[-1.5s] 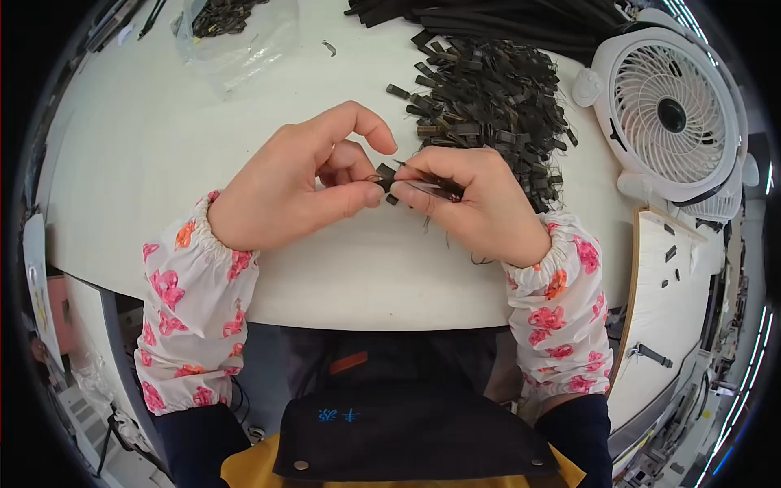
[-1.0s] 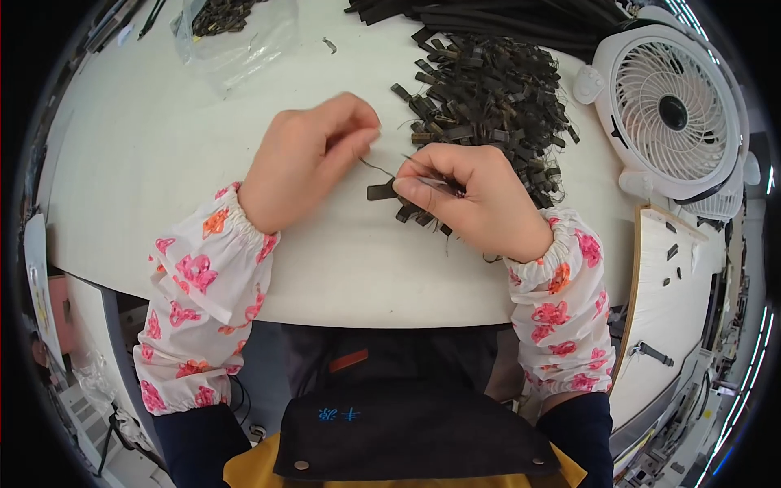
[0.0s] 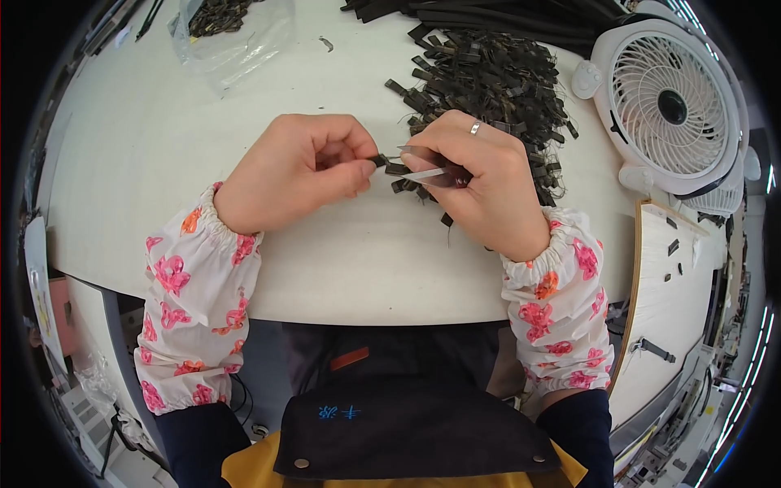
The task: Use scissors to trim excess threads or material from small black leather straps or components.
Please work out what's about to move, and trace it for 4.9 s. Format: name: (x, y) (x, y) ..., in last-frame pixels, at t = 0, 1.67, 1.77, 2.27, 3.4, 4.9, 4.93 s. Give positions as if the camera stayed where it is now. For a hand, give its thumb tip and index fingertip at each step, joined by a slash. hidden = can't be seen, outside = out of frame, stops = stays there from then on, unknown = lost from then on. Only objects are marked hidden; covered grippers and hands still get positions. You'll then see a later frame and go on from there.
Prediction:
metal thread snips: (434, 171) (422, 160) (425, 168) (459, 130) (421, 136) hidden hidden
small black leather tab: (378, 160) (398, 148) (399, 154) (401, 137) (236, 20) hidden hidden
left hand: (364, 168)/(365, 165) (384, 149)/(390, 152) (384, 155)/(392, 161) (390, 150)/(403, 157) (226, 30)/(248, 35) (442, 189)/(448, 155) (434, 189)/(443, 155)
right hand: (426, 173)/(418, 159) (412, 169)/(409, 116) (406, 180)/(399, 131) (412, 144)/(432, 117) (412, 148)/(420, 108) (577, 111)/(569, 87) (554, 110)/(548, 89)

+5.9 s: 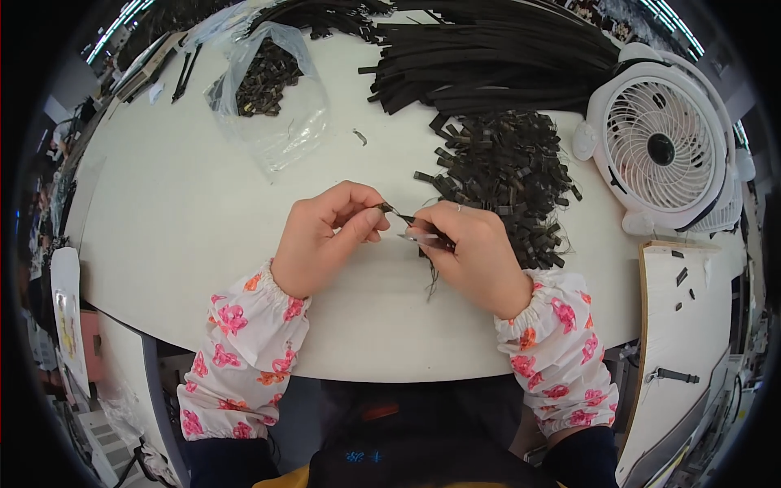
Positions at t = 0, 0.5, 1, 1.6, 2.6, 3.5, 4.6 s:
metal thread snips: (428, 237) (427, 220) (423, 217) (442, 227) (424, 215) (447, 202) hidden
small black leather tab: (386, 207) (387, 205) (389, 208) (413, 225) (401, 204) hidden hidden
left hand: (376, 217)/(381, 210) (377, 210)/(386, 212) (380, 213)/(387, 216) (400, 228)/(406, 230) (392, 212)/(407, 218) (370, 221)/(373, 212) (425, 243)/(430, 219)
right hand: (427, 238)/(422, 227) (408, 232)/(427, 191) (425, 227)/(429, 193) (422, 237)/(423, 193) (430, 225)/(429, 190) (427, 217)/(444, 180) (463, 230)/(467, 237)

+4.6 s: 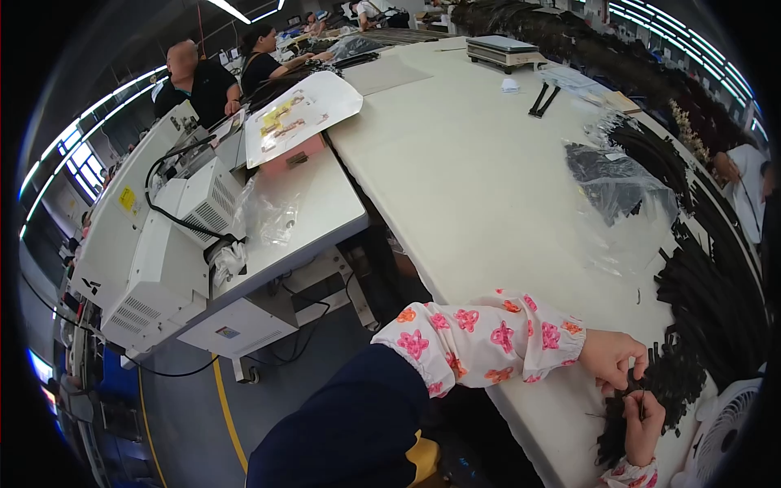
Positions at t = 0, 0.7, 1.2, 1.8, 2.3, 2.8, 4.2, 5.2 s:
metal thread snips: hidden (618, 403) (631, 405) (635, 376) (633, 369) (636, 391) (646, 377) (623, 378)
small black leather tab: hidden hidden (628, 360) (627, 361) (627, 363) (623, 375) (629, 231) hidden
left hand: (619, 387)/(629, 377) (622, 367)/(625, 366) (630, 360)/(630, 363) (629, 359)/(628, 363) (629, 362)/(628, 365) (626, 371)/(629, 378) (629, 248)/(635, 248) (605, 327)/(625, 306)
right hand: (630, 398)/(628, 404) (617, 397)/(623, 385) (626, 395)/(641, 383) (630, 384)/(652, 367) (631, 387)/(647, 364) (628, 387)/(639, 372) (640, 375)/(658, 363) (613, 381)/(634, 372)

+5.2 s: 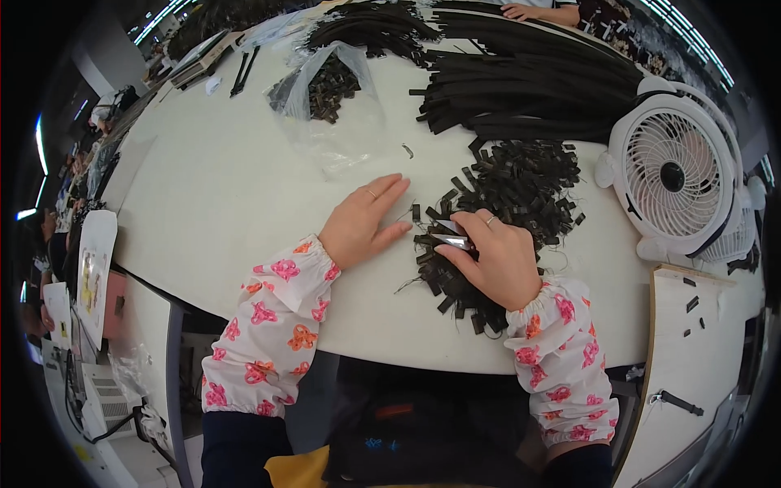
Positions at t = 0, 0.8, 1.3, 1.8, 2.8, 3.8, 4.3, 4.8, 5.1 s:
metal thread snips: (454, 237) (491, 220) (463, 258) (470, 241) (472, 255) (462, 275) (475, 248) (490, 245) (463, 222)
small black leather tab: hidden hidden hidden hidden (450, 241) (433, 210) (449, 225) (438, 210) (442, 213)
left hand: (393, 210)/(397, 175) (446, 263)/(449, 245) (442, 271)/(442, 243) (273, 209)/(275, 183) (437, 240)/(438, 238) (426, 215)/(427, 209) (441, 230)/(441, 225) (433, 213)/(435, 215) (437, 216)/(438, 217)
right hand: (446, 248)/(461, 221) (483, 230)/(491, 210) (450, 268)/(454, 261) (458, 248)/(460, 249) (467, 263)/(462, 249) (467, 272)/(462, 260) (459, 244)/(465, 236) (457, 250)/(477, 223) (466, 231)/(472, 205)

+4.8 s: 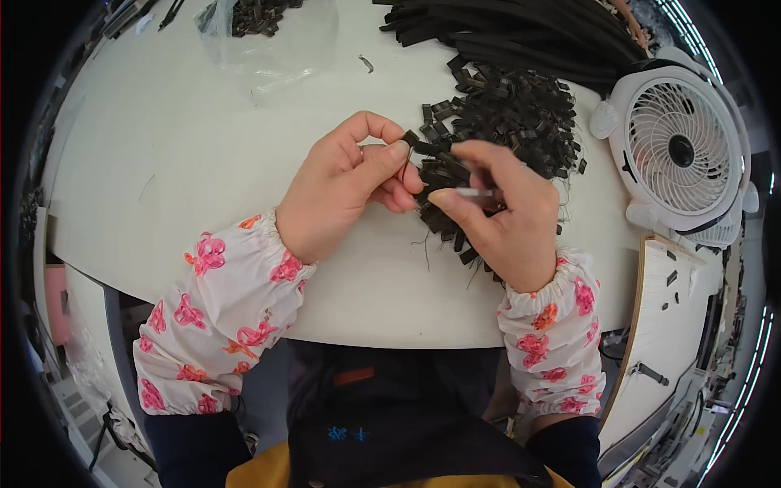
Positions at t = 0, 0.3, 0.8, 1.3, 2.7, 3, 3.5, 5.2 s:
metal thread snips: (481, 192) (444, 157) (435, 153) (477, 168) (462, 156) (501, 126) (515, 104) (441, 191)
small black leather tab: (410, 139) (415, 143) (420, 156) (431, 168) hidden hidden hidden hidden
left hand: (403, 143)/(404, 146) (407, 147)/(408, 149) (412, 157)/(413, 162) (423, 179)/(434, 180) (304, 69)/(306, 57) (414, 213)/(439, 180) (451, 224)/(477, 209) (394, 189)/(403, 181)
right hand: (434, 196)/(464, 160) (445, 170)/(460, 136) (445, 178)/(449, 145) (444, 181)/(454, 156) (450, 166)/(471, 139) (481, 129)/(503, 115) (510, 109)/(490, 102) (415, 199)/(423, 178)

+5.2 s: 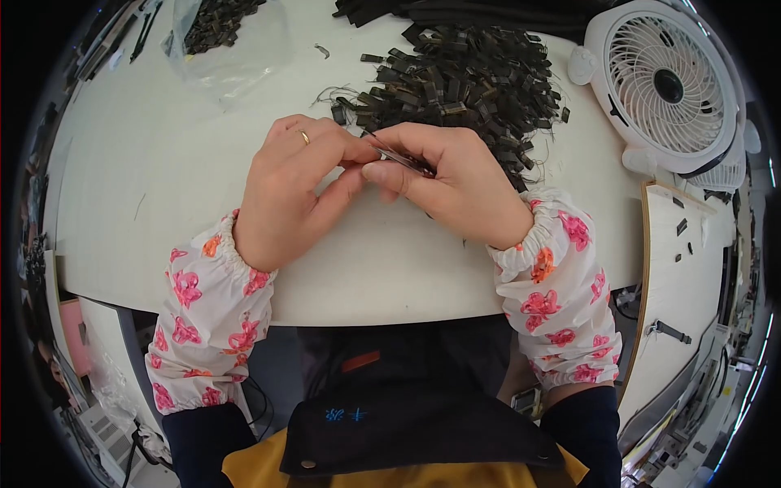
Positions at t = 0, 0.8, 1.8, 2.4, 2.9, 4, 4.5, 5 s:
metal thread snips: (403, 159) (396, 180) (389, 124) (422, 124) (397, 169) (427, 131) (432, 133) (416, 140)
small black leather tab: hidden (369, 114) (377, 130) (378, 140) (356, 106) (391, 149) (385, 133) (376, 144)
left hand: (356, 165)/(361, 155) (361, 123)/(366, 115) (364, 128)/(370, 131) (353, 148)/(361, 132) (351, 118)/(363, 118) (372, 153)/(389, 143) (352, 125)/(363, 135) (345, 188)/(343, 179)
right hand: (375, 170)/(383, 149) (390, 175)/(390, 160) (402, 144)/(408, 114) (381, 143)/(398, 152) (391, 172)/(399, 149) (396, 137)/(410, 122) (386, 141)/(395, 129) (391, 145)/(395, 128)

